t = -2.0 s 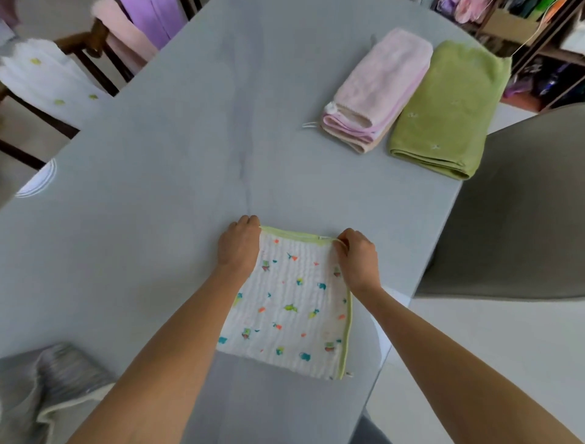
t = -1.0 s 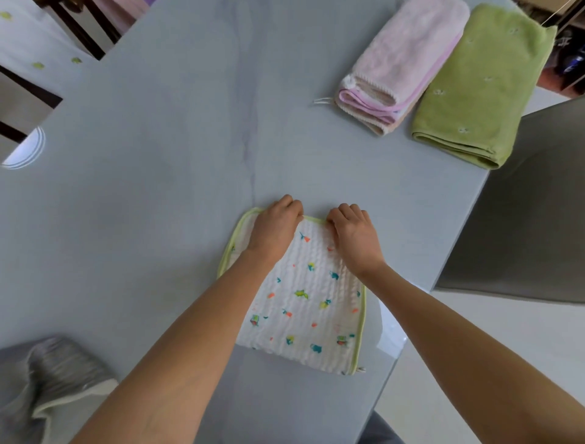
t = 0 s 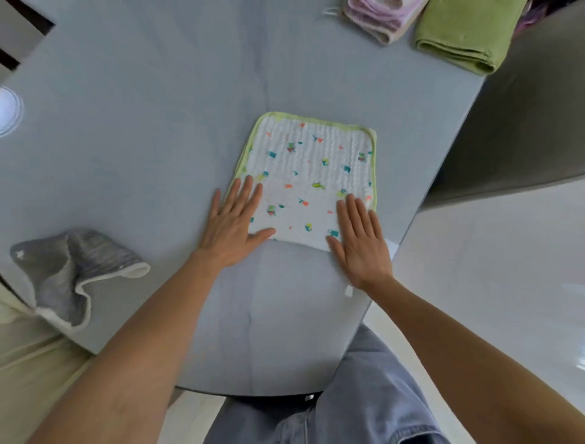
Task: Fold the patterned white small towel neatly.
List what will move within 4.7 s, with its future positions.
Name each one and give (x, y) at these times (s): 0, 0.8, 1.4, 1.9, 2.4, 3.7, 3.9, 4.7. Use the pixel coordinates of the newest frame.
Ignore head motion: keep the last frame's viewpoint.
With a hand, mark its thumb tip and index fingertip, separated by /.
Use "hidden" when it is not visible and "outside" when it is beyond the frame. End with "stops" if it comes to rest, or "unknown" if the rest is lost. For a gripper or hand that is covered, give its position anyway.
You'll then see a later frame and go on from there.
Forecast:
small white patterned towel with green trim: (307, 181) (307, 181) (301, 217) (301, 224) (299, 205) (296, 214) (302, 218) outside
left hand: (271, 230)/(257, 189) (253, 223)/(264, 209) (256, 261)/(254, 261) (253, 200)/(250, 210) (246, 184)/(237, 193) (257, 211)/(247, 207) (257, 202)/(246, 193) (392, 6)/outside
right hand: (331, 235)/(343, 204) (338, 229)/(326, 216) (368, 257)/(332, 241) (363, 196)/(362, 205) (347, 172)/(348, 173) (336, 217)/(342, 208) (344, 201)/(347, 188) outside

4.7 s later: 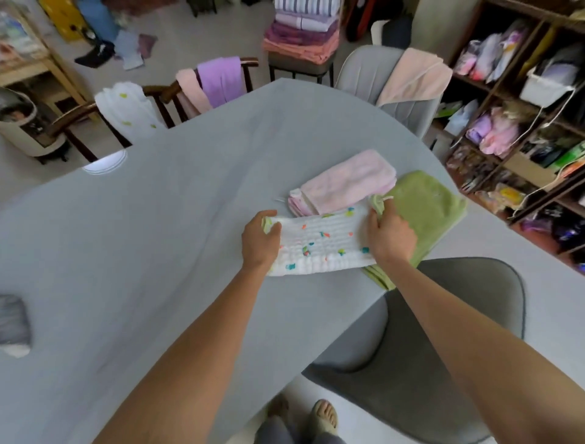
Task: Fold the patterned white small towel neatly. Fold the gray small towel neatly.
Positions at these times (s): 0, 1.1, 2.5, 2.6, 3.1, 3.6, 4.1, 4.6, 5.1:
small white patterned towel with green trim: (322, 242) (342, 185) (359, 175) stops
small gray towel with stars: (13, 324) (13, 324) (13, 324) (13, 324) (13, 324) (13, 324) outside (19, 318) (26, 336)
left hand: (275, 226)/(274, 214) (304, 179)/(293, 180) (256, 241)/(260, 240) (225, 279)/(227, 279) outside outside outside outside outside
right hand: (376, 213)/(383, 205) (369, 154)/(378, 145) (309, 218)/(310, 220) (277, 242)/(279, 243) (73, 437)/(87, 436) outside outside outside outside

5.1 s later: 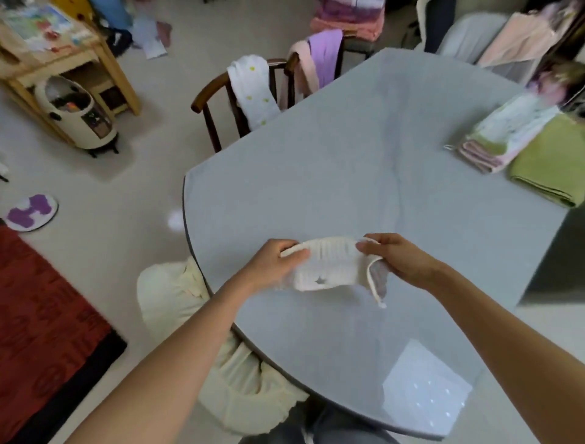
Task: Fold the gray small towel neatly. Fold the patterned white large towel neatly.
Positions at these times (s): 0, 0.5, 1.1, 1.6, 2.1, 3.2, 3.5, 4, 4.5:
small gray towel with stars: (329, 265) (342, 307) (339, 319) (340, 323) (337, 320) (385, 304) (442, 276) (469, 268) (469, 268)
left hand: (309, 250)/(301, 263) (311, 261)/(313, 263) (313, 322)/(312, 322) (314, 311)/(306, 313) (325, 342)/(321, 298) (345, 299)/(339, 298) (423, 280)/(419, 280) (395, 267)/(387, 267) (146, 331)/(149, 334)
right hand: (356, 247)/(362, 256) (404, 273)/(390, 274) (390, 334)/(382, 336) (379, 324)/(380, 320) (349, 323)/(357, 297) (445, 292)/(441, 290) (496, 249)/(487, 245) (450, 234)/(441, 228) (234, 292)/(225, 290)

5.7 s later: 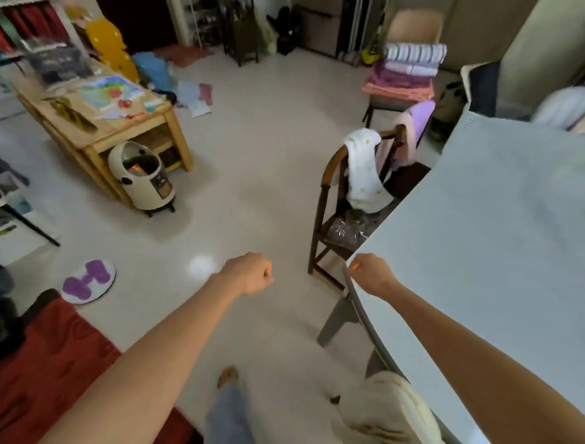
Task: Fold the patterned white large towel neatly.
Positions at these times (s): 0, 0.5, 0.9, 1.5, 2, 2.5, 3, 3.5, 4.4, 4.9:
large white towel with yellow motifs: (365, 170) (365, 170) (365, 170) (361, 155) (389, 129) (483, 197) (460, 280) (482, 289) (494, 293) (493, 276)
left hand: (272, 274)/(268, 278) (305, 165)/(303, 169) (348, 127)/(350, 125) (354, 129)/(368, 121) (400, 95)/(401, 96) (497, 124)/(498, 135) (434, 226)/(434, 223) (530, 222)/(526, 232) (437, 217)/(444, 227) (460, 299)/(476, 311)
right hand: (357, 266)/(352, 271) (363, 193)/(359, 197) (380, 149)/(379, 152) (357, 142)/(373, 140) (411, 96)/(419, 96) (566, 183)/(561, 177) (452, 332)/(454, 329) (539, 338)/(544, 345) (419, 310)/(437, 311) (486, 382)/(495, 398)

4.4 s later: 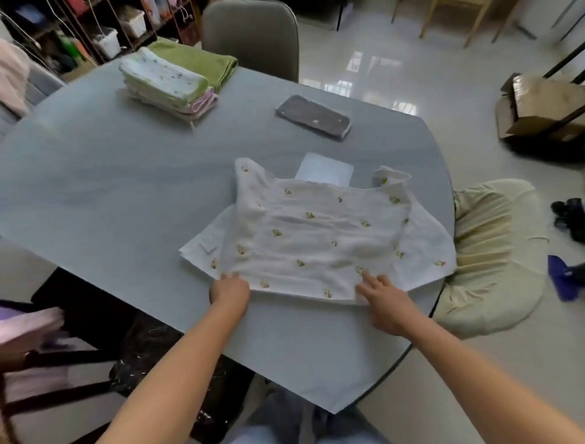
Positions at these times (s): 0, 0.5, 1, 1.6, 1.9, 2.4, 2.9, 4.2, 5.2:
large white towel with yellow motifs: (322, 238) (315, 241) (322, 240) (356, 244) (348, 247) (348, 252) (292, 252) (300, 255) (313, 246)
left hand: (233, 296)/(237, 282) (360, 274)/(355, 256) (367, 281)/(360, 233) (381, 304)/(387, 252) (369, 263)/(367, 242) (211, 243)/(208, 234) (178, 251)/(181, 254) (424, 283)/(417, 271) (395, 235)/(394, 242)
right hand: (375, 309)/(359, 288) (420, 254)/(421, 246) (428, 228)/(431, 230) (520, 259)/(504, 247) (470, 263)/(458, 244) (252, 211)/(243, 207) (216, 209)/(209, 211) (439, 220)/(436, 217) (417, 194)/(422, 178)

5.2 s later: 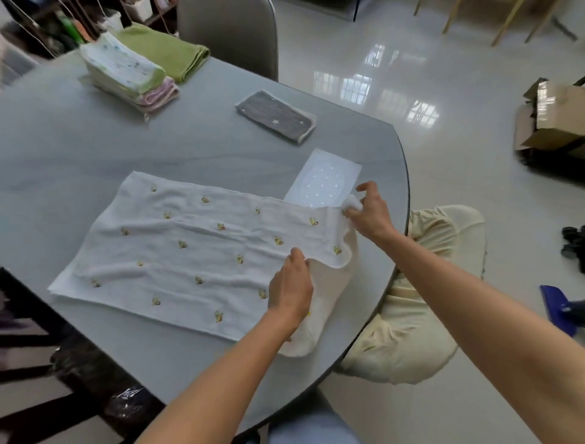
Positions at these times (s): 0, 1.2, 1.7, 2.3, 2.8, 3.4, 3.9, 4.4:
large white towel with yellow motifs: (208, 261) (148, 260) (158, 254) (149, 243) (148, 245) (144, 238) (129, 241) (132, 242)
left hand: (303, 257)/(303, 264) (56, 265)/(63, 257) (97, 219)/(97, 220) (85, 206)/(83, 208) (82, 228)/(74, 234) (43, 278)/(45, 284) (139, 283)/(137, 265) (182, 313)/(195, 309)
right hand: (348, 209)/(358, 191) (116, 185)/(122, 179) (137, 180)/(137, 181) (126, 167)/(128, 167) (111, 192)/(109, 184) (90, 249)/(81, 229) (174, 239)/(173, 229) (218, 260)/(225, 247)

